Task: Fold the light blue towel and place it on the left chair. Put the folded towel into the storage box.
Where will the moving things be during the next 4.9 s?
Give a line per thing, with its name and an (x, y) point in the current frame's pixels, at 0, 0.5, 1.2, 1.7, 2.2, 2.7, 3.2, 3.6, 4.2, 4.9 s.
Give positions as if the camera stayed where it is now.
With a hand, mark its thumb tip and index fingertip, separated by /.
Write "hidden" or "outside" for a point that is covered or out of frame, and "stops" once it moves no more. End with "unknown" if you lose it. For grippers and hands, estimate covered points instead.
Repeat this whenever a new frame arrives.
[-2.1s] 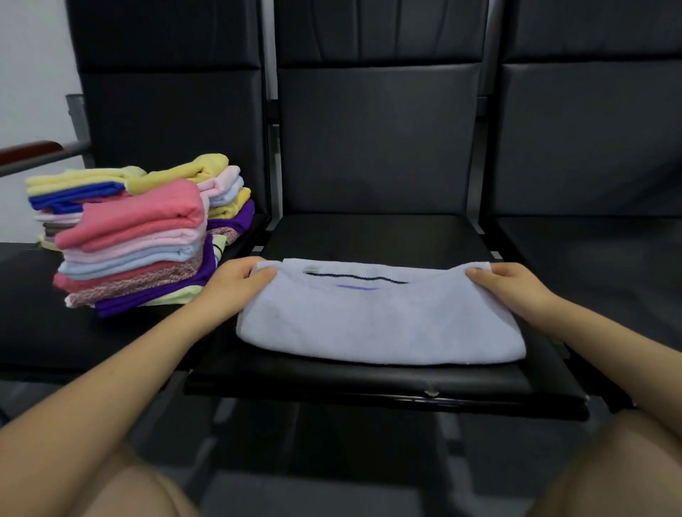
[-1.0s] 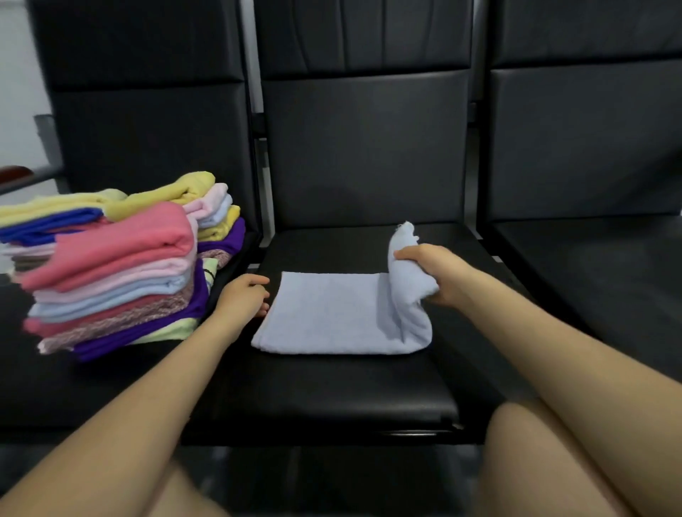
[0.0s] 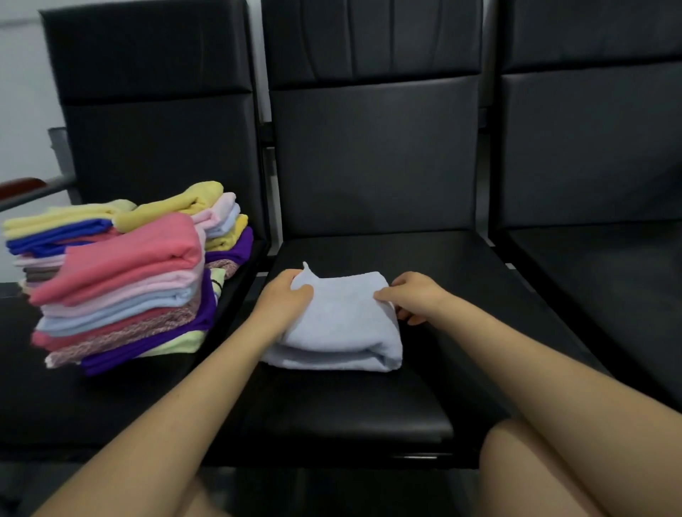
light blue towel: (339, 322) (329, 325) (289, 292) (143, 245) (142, 268) (250, 243) (494, 209) (505, 199) outside outside
towel stack with pink top: (126, 293) (126, 293) (126, 293) (126, 293) (135, 337) (240, 333) (484, 296) (497, 249) outside hidden
left hand: (304, 286)/(309, 274) (295, 301)/(285, 313) (239, 253)/(238, 249) (101, 219)/(65, 225) (95, 284)/(126, 316) (181, 239)/(224, 266) (431, 207)/(440, 228) (467, 196)/(449, 207) outside outside
right hand: (376, 292)/(386, 296) (362, 307)/(377, 314) (302, 269)/(309, 279) (160, 214)/(192, 213) (163, 255)/(191, 302) (304, 214)/(264, 283) (547, 212)/(538, 221) (581, 227)/(576, 207) outside unknown

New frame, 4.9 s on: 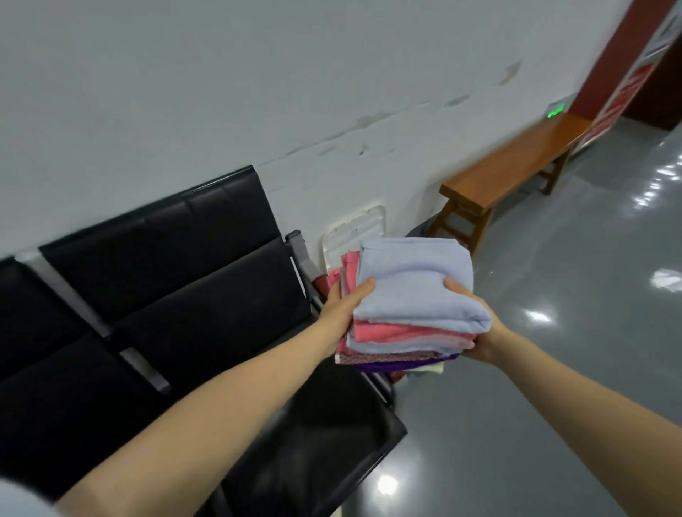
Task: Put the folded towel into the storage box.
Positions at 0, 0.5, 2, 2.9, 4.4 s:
light blue towel: (416, 286) (421, 259) (376, 287) (369, 296) (435, 245)
towel stack with pink top: (400, 343) (419, 297) (384, 303) (352, 301) (447, 275)
left hand: (376, 280)/(351, 273) (397, 252)/(375, 257) (367, 292)/(356, 295) (358, 302)/(353, 306) (361, 345)/(379, 338)
right hand: (491, 299)/(482, 284) (446, 247)/(434, 267) (384, 289)/(384, 293) (374, 298)/(374, 300) (379, 265)/(392, 274)

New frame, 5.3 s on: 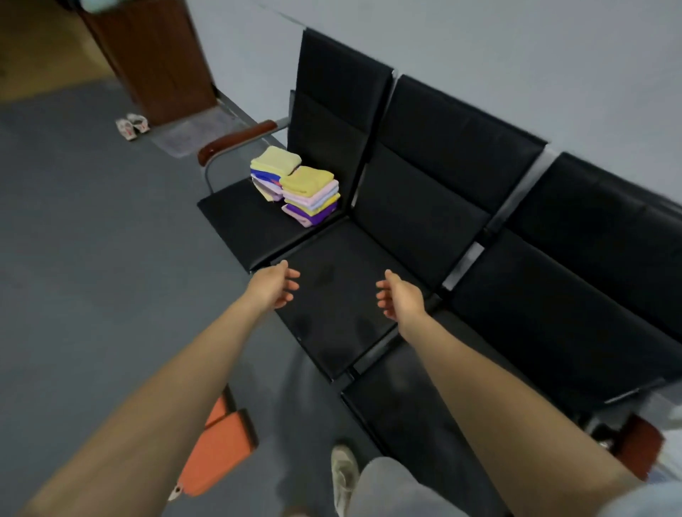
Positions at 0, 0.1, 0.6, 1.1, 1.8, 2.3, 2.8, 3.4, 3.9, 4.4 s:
towel stack with bright yellow top: (310, 195) (310, 195) (310, 195) (307, 192) (313, 210) (313, 207) (301, 221) (329, 222) (471, 332) outside
left hand: (284, 261)/(299, 277) (260, 237)/(275, 251) (249, 162)/(251, 174) (290, 168)/(285, 178) (307, 186)/(301, 193) (303, 185)/(304, 194) (294, 195)/(295, 212) (324, 191)/(325, 204) (478, 288)/(475, 305) outside
right hand: (386, 275)/(377, 289) (357, 247)/(348, 259) (319, 184)/(313, 194) (310, 171)/(319, 186) (313, 193)/(335, 209) (315, 192)/(326, 209) (306, 206)/(310, 223) (336, 208)/(338, 230) (495, 330)/(491, 350) outside

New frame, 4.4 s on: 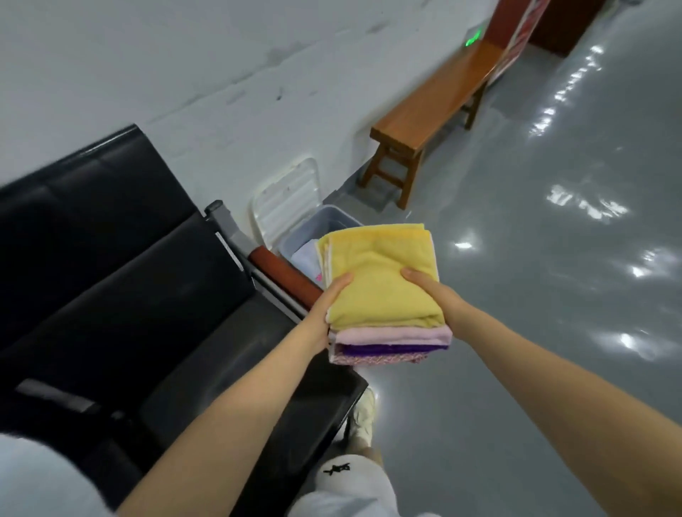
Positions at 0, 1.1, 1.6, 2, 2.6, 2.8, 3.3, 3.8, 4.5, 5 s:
towel stack with bright yellow top: (384, 291) (386, 189) (355, 248) (347, 282) stops
left hand: (356, 274)/(360, 280) (370, 184)/(367, 198) (342, 240)/(343, 256) (340, 285)/(339, 287) (345, 285)/(334, 289) (341, 253)/(338, 255) (319, 211)/(319, 208) (279, 327)/(279, 321) outside outside
right hand: (398, 268)/(405, 282) (390, 169)/(386, 193) (355, 235)/(360, 252) (345, 270)/(351, 281) (358, 274)/(363, 273) (352, 253)/(356, 257) (332, 195)/(342, 201) (302, 281)/(319, 286) outside outside

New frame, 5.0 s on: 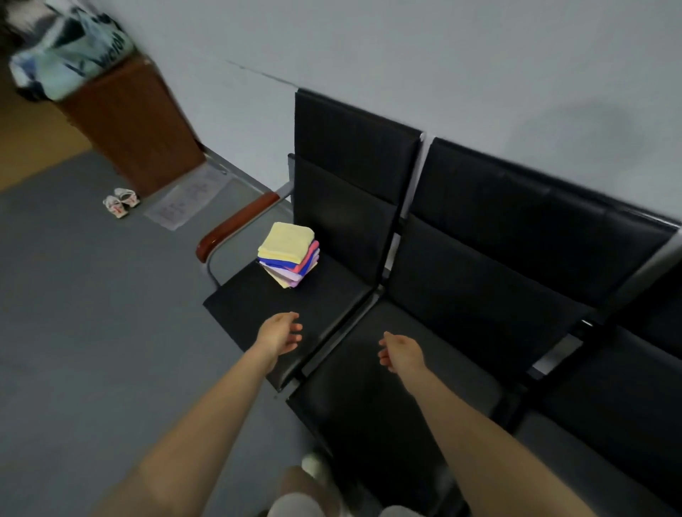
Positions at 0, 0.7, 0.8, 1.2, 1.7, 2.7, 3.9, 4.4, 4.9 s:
towel stack with pale yellow top: (289, 253) (286, 252) (288, 253) (285, 271) (323, 287) outside hidden outside outside
left hand: (292, 315)/(299, 317) (279, 235)/(274, 240) (281, 237)/(279, 245) (275, 255)/(278, 267) (314, 264)/(314, 274) outside outside outside outside
right hand: (387, 337)/(380, 348) (293, 237)/(314, 258) (293, 239)/(314, 259) (294, 260)/(294, 274) (335, 279)/(340, 298) outside unknown

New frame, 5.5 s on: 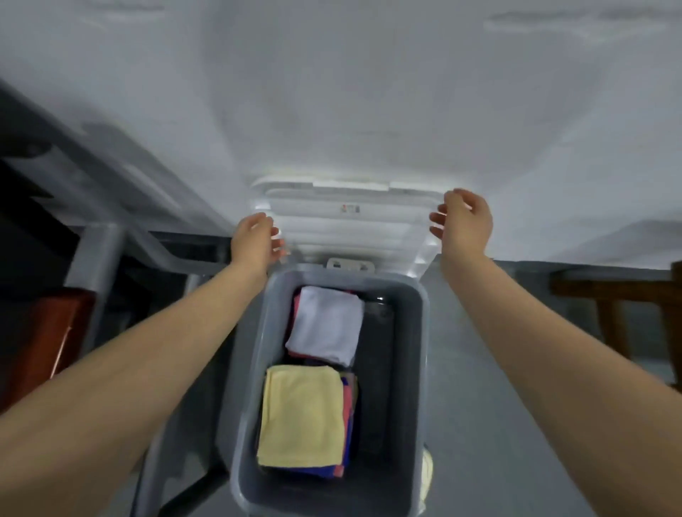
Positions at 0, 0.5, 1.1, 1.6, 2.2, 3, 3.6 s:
white storage box lid: (350, 224) (348, 237) (355, 288) (338, 392) (337, 384) (333, 397) (333, 397)
left hand: (269, 222)/(273, 218) (272, 178)/(281, 205) (269, 281)/(263, 281) (233, 484)/(227, 471) (254, 502)/(245, 485) outside/(290, 513) outside/(297, 508)
right hand: (449, 200)/(448, 196) (428, 216)/(424, 225) (432, 307)/(471, 301) (390, 505)/(420, 505) outside outside outside

